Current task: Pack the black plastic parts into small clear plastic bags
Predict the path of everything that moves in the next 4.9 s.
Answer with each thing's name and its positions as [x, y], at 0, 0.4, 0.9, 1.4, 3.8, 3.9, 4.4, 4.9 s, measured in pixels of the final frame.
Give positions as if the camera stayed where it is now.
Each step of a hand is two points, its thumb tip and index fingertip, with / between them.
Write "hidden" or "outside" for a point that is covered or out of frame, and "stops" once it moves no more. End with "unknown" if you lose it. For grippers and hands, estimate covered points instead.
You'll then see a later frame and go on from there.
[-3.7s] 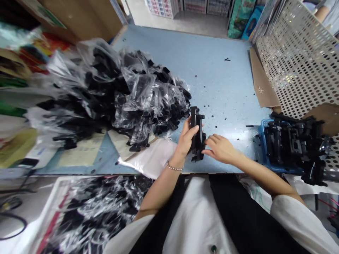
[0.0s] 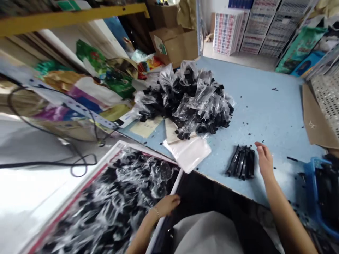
right hand: [259, 147]/[255, 144] [258, 173]/[257, 164] [263, 174]/[260, 166] [262, 174]/[260, 166] [253, 173]/[253, 165] [254, 173]/[253, 165] [257, 174]/[256, 165] [255, 167]/[256, 161]

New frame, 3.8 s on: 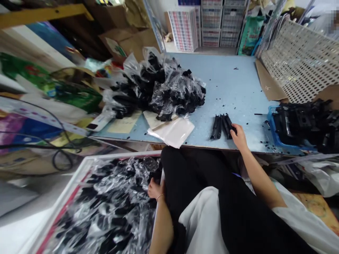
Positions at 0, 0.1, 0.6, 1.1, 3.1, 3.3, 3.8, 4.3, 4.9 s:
left hand: [162, 179]/[159, 173] [157, 174]/[149, 170] [183, 135]/[182, 132] [177, 130]/[175, 133] [255, 169]/[265, 165] [229, 144]/[234, 144] [186, 141]/[184, 134] [205, 137]/[204, 131] [211, 136]/[210, 132]
right hand: [231, 130]/[230, 125] [232, 130]/[231, 125] [235, 130]/[233, 125] [230, 122]/[230, 118] [198, 186]/[199, 189] [212, 159]/[210, 165] [216, 133]/[218, 128] [318, 122]/[331, 119] [321, 128]/[325, 125]

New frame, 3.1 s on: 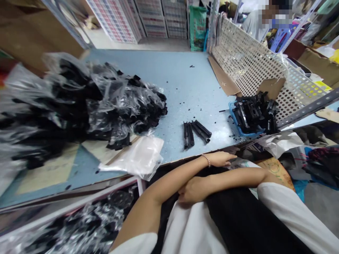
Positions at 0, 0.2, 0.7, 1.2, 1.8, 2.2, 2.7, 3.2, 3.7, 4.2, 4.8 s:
black plastic part: hidden hidden hidden hidden [269, 110] [261, 102] [261, 93] [187, 136] [181, 139] [182, 148] [177, 150]
left hand: [230, 164]/[237, 158] [203, 150]/[208, 148] [158, 160]/[154, 152] [178, 149]/[176, 143] [184, 148]/[182, 142] [179, 150]/[177, 145] [181, 149]/[180, 145] [190, 126]/[182, 118] [185, 141]/[174, 126] [186, 143]/[179, 131] [180, 144]/[170, 130]
right hand: [184, 203]/[186, 205] [190, 175]/[190, 180] [189, 141]/[190, 134] [264, 112]/[271, 107] [266, 116]/[268, 112] [264, 101]/[264, 96] [266, 97]/[261, 96] [200, 130]/[198, 127] [183, 132]/[191, 135] [184, 137]/[192, 138] [180, 133]/[187, 141]

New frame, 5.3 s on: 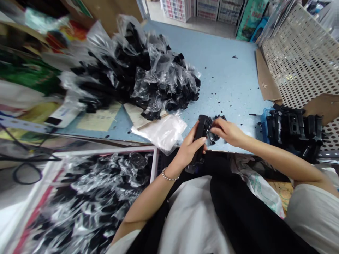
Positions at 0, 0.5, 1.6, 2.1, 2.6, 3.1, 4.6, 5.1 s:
black plastic part: [201, 140] [202, 141] [206, 141] [211, 146] [204, 138] [200, 133] [199, 126] [199, 126]
black plastic part: hidden hidden hidden hidden [316, 152] [317, 152] [207, 136] [203, 141]
left hand: [207, 137]/[201, 121] [208, 137]/[203, 123] [212, 138]/[203, 126] [217, 142]/[208, 129] unknown
right hand: [209, 127]/[213, 134] [209, 132]/[213, 133] [212, 127]/[211, 134] [216, 134]/[219, 139] [321, 151]/[316, 151] [323, 165]/[317, 162] [210, 133]/[217, 136] [208, 133]/[213, 138]

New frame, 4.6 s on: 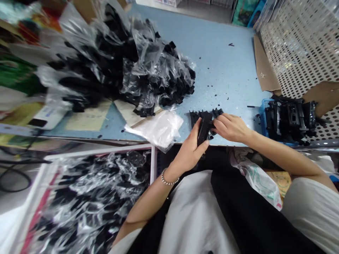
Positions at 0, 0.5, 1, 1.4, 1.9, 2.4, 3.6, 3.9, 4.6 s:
black plastic part: [204, 131] [200, 136] [201, 136] [201, 139] [203, 141] [207, 141] [211, 140] [184, 126] [190, 128]
left hand: [208, 140]/[199, 117] [205, 140]/[195, 122] [206, 142]/[196, 124] [207, 140]/[198, 126] [208, 141]/[200, 128] [213, 143]/[203, 128] [211, 148]/[206, 130] [190, 129]/[181, 119] [190, 125]/[183, 117]
right hand: [207, 128]/[215, 131] [205, 128]/[211, 133] [206, 126]/[210, 136] [208, 129]/[209, 133] [209, 131]/[212, 136] [212, 133]/[215, 137] [215, 132]/[221, 139] [230, 113]/[227, 119] [289, 86]/[288, 86]

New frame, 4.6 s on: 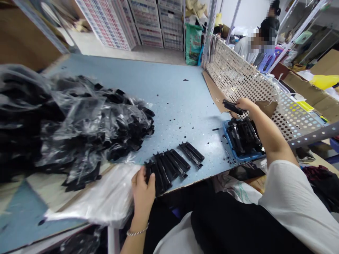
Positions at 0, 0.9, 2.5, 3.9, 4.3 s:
black plastic part: [154, 176] hidden [139, 183] stops
black plastic part: [233, 108] [161, 193] [155, 212] stops
left hand: [152, 174]/[144, 166] [151, 172]/[158, 164] [151, 191]/[156, 177] [150, 198]/[153, 182] [154, 200]/[153, 184]
right hand: [237, 107]/[236, 106] [156, 174]/[164, 170] [154, 193]/[172, 188] [159, 186]/[166, 192] [157, 191]/[167, 194]

